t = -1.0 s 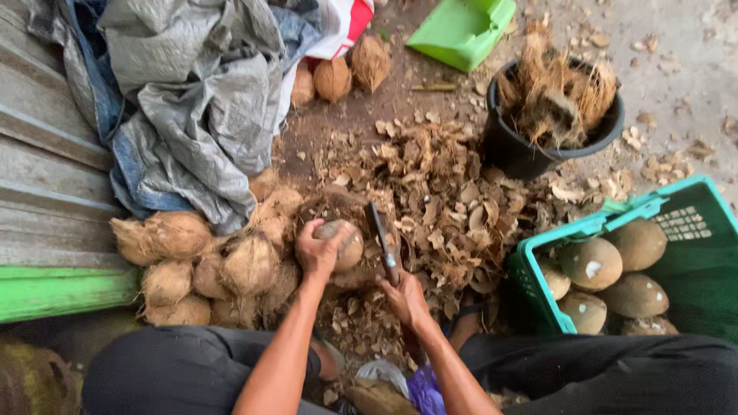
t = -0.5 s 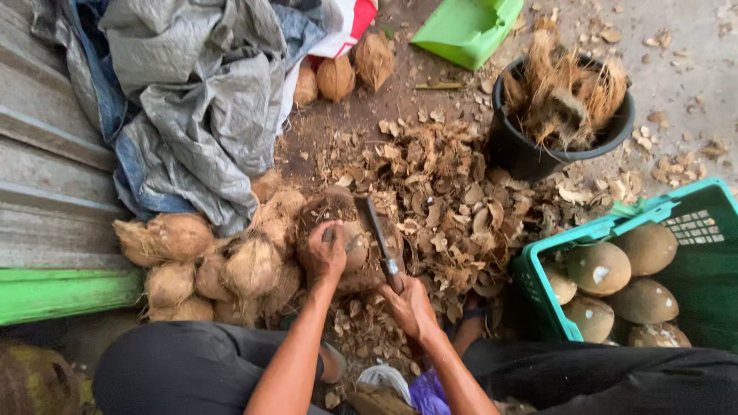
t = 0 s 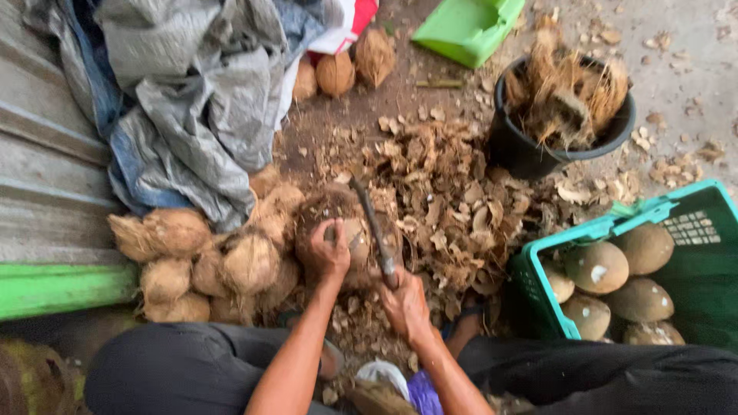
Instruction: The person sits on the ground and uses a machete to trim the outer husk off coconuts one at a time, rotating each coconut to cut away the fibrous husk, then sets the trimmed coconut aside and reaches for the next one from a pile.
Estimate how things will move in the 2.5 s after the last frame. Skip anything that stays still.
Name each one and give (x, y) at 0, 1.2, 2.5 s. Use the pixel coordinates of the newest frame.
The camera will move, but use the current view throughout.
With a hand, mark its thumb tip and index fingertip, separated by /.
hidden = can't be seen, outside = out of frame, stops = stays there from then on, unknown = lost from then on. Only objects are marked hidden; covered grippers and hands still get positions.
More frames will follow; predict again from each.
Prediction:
partly shelled brown coconut: (346, 243) (368, 228) (365, 227)
machete with dark blade: (376, 233) (401, 230) (414, 215)
left hand: (340, 219)/(335, 220) (354, 202)/(348, 213) (359, 209)/(353, 214)
right hand: (377, 279)/(387, 291) (402, 265)/(409, 283) (413, 264)/(426, 274)

